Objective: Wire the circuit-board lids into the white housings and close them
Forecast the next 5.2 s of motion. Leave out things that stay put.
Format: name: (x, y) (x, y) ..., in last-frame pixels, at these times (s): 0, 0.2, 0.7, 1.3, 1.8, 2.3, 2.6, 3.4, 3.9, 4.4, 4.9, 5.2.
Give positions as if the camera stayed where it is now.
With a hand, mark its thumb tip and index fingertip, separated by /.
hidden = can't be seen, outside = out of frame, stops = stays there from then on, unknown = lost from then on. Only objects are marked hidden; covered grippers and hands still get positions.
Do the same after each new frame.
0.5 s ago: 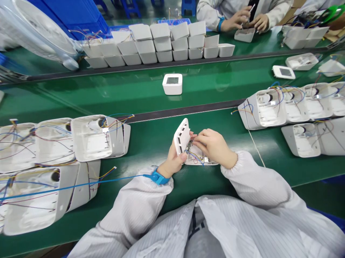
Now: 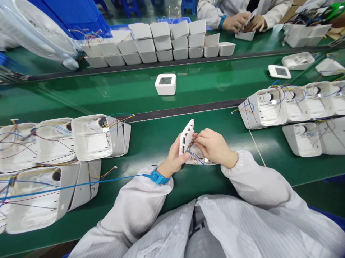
white display lid with circuit board: (187, 138) (189, 139) (192, 138) (186, 135) (186, 135) (188, 136) (188, 136) (195, 141) (204, 147) (207, 152) (202, 151) (199, 152)
white housing with wires: (201, 156) (201, 156) (201, 156) (201, 156) (201, 156) (201, 156) (201, 156) (201, 156) (201, 156) (209, 157) (202, 156) (200, 156)
left hand: (189, 156)/(193, 134) (192, 156)/(193, 133) (192, 155)/(194, 133) (187, 150)/(192, 133) (186, 151)/(193, 135) (189, 153)/(194, 134) (188, 152)/(193, 134) (202, 161)/(193, 130) (203, 163)/(205, 137) (206, 174)/(207, 141) (205, 174)/(205, 138) (205, 173)/(200, 134)
right hand: (195, 142)/(195, 145) (196, 142)/(195, 146) (194, 142)/(195, 145) (200, 152)/(202, 155) (197, 153)/(198, 165) (195, 168)/(202, 169) (194, 155)/(199, 161) (199, 145)/(199, 147) (203, 143)/(203, 147) (199, 133)/(196, 131) (224, 113)/(217, 104) (221, 115)/(218, 106)

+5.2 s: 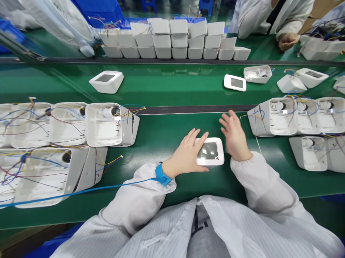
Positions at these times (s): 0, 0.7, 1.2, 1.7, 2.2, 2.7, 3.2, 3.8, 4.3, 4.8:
white display lid with circuit board: (209, 151) (181, 155) (191, 154) (181, 141) (172, 145) (161, 148) (126, 88) (102, 78) stops
white housing with wires: (209, 156) (193, 141) (196, 143) (188, 131) (177, 135) (168, 137) (139, 93) (106, 81) stops
white display lid with circuit board: (235, 83) (235, 83) (235, 83) (235, 83) (235, 83) (235, 83) (235, 83) (184, 89) (169, 123) (165, 122)
white housing with wires: (258, 74) (258, 74) (258, 74) (258, 74) (258, 74) (258, 74) (258, 74) (258, 74) (198, 74) (202, 93)
left hand: (208, 174)/(209, 135) (199, 142)/(201, 138) (202, 145)/(202, 143) (190, 133)/(194, 131) (201, 144)/(188, 121) (197, 138)/(186, 125) (188, 133)/(187, 123) (183, 125)/(181, 118) (174, 122)/(181, 117) (164, 120)/(176, 116)
right hand: (233, 118)/(229, 109) (213, 135)/(211, 121) (211, 133)/(208, 132) (211, 130)/(207, 120) (205, 142)/(203, 132) (202, 140)/(200, 130) (181, 89)/(182, 98) (193, 92)/(193, 84) (203, 86)/(206, 75) (208, 101)/(213, 102)

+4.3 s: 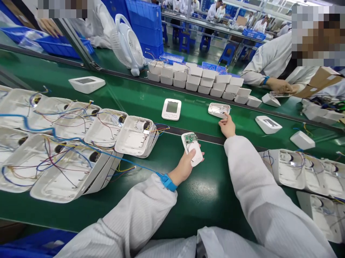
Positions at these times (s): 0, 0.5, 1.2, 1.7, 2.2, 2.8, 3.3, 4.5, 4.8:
white display lid with circuit board: (192, 148) (192, 149) (218, 173) (215, 166) (219, 171) (219, 171) (227, 176) (226, 180) (226, 180)
white housing with wires: (219, 110) (220, 128) (223, 184) stops
left hand: (195, 148)/(199, 144) (186, 143)/(195, 142) (210, 172)/(212, 161) (206, 169)/(209, 156) (213, 179)/(219, 168) (212, 178)/(219, 166) (216, 185)/(219, 170) (216, 189)/(218, 171) (217, 188)/(219, 173)
right hand: (220, 120)/(224, 113) (225, 136)/(228, 137) (230, 186)/(228, 183) (220, 174)/(221, 175) (224, 170)/(227, 170) (224, 171)/(224, 172) (221, 178)/(225, 184) (221, 179)/(224, 186) (220, 177)/(225, 182)

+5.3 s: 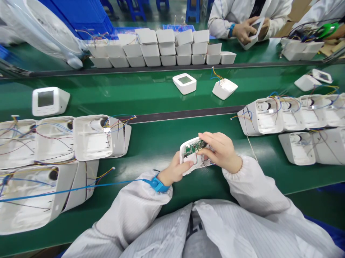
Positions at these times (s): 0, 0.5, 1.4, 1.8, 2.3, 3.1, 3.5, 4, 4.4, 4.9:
white display lid with circuit board: (193, 154) (194, 141) (182, 143) (185, 143) (188, 143) (188, 140) (190, 140) (200, 148) (206, 157) (206, 157)
left hand: (196, 162)/(201, 151) (178, 146)/(187, 132) (188, 161)/(186, 133) (187, 162)/(192, 139) (191, 162)/(192, 135) (189, 155)/(194, 138) (190, 158)/(192, 136) (202, 165)/(199, 136) (197, 170)/(210, 150) (205, 173)/(206, 144)
right hand: (197, 152)/(196, 136) (199, 147)/(200, 152) (199, 145)/(198, 146) (193, 145)/(193, 146) (195, 144)/(194, 148) (195, 146)/(195, 148) (201, 156)/(199, 159) (203, 145)/(201, 146) (208, 134)/(204, 134) (201, 133)/(197, 130)

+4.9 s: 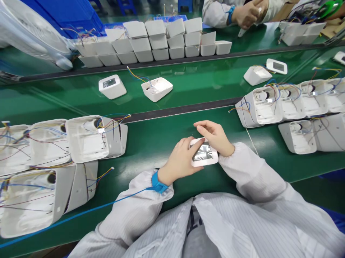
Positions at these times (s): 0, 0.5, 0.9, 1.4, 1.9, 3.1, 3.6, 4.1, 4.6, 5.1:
white display lid with circuit board: (203, 152) (190, 150) (191, 152) (185, 147) (180, 131) (182, 78) stops
white housing with wires: (204, 157) (190, 138) (192, 141) (185, 135) (180, 126) (183, 84) stops
white display lid with circuit board: (277, 66) (277, 66) (277, 66) (277, 66) (277, 66) (277, 66) (277, 66) (277, 66) (277, 66) (218, 70)
white housing with wires: (157, 89) (157, 89) (157, 89) (157, 89) (157, 89) (157, 89) (164, 98) (173, 108) (184, 120) (200, 148)
left hand: (205, 168)/(204, 139) (188, 143)/(189, 134) (192, 147)/(191, 137) (184, 139)/(187, 133) (168, 131)/(173, 124) (179, 133)/(179, 126) unknown
right hand: (198, 128)/(195, 125) (196, 134)/(194, 123) (197, 133)/(196, 132) (195, 132)/(194, 122) (188, 141)/(190, 136) (206, 102)/(207, 99) (201, 107)/(199, 108) (203, 106)/(200, 107) (203, 105)/(199, 105) (204, 82)/(210, 80)

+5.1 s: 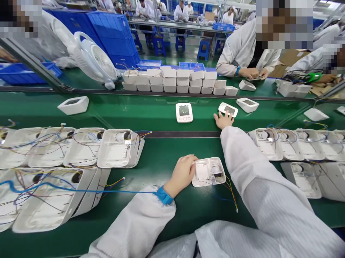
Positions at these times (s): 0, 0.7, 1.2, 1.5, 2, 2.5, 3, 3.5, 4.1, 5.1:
white display lid with circuit board: (228, 110) (220, 107) (188, 156) (188, 170) (189, 162) (191, 165) (191, 164) (193, 167) stops
left hand: (194, 165)/(200, 161) (194, 164)/(197, 160) (197, 168)/(197, 154) (189, 162)/(202, 152) (184, 149)/(203, 151) (196, 164)/(203, 158) (203, 172)/(201, 153) (204, 174)/(205, 157) (204, 174)/(205, 159) (203, 172)/(205, 162)
right hand: (214, 114)/(219, 113) (221, 116)/(222, 111) (209, 153)/(206, 148) (233, 175)/(229, 170) (216, 168)/(213, 167) (205, 171)/(200, 172) (206, 161)/(205, 163) (203, 165)/(205, 169) (204, 163)/(205, 167) (204, 161)/(205, 165)

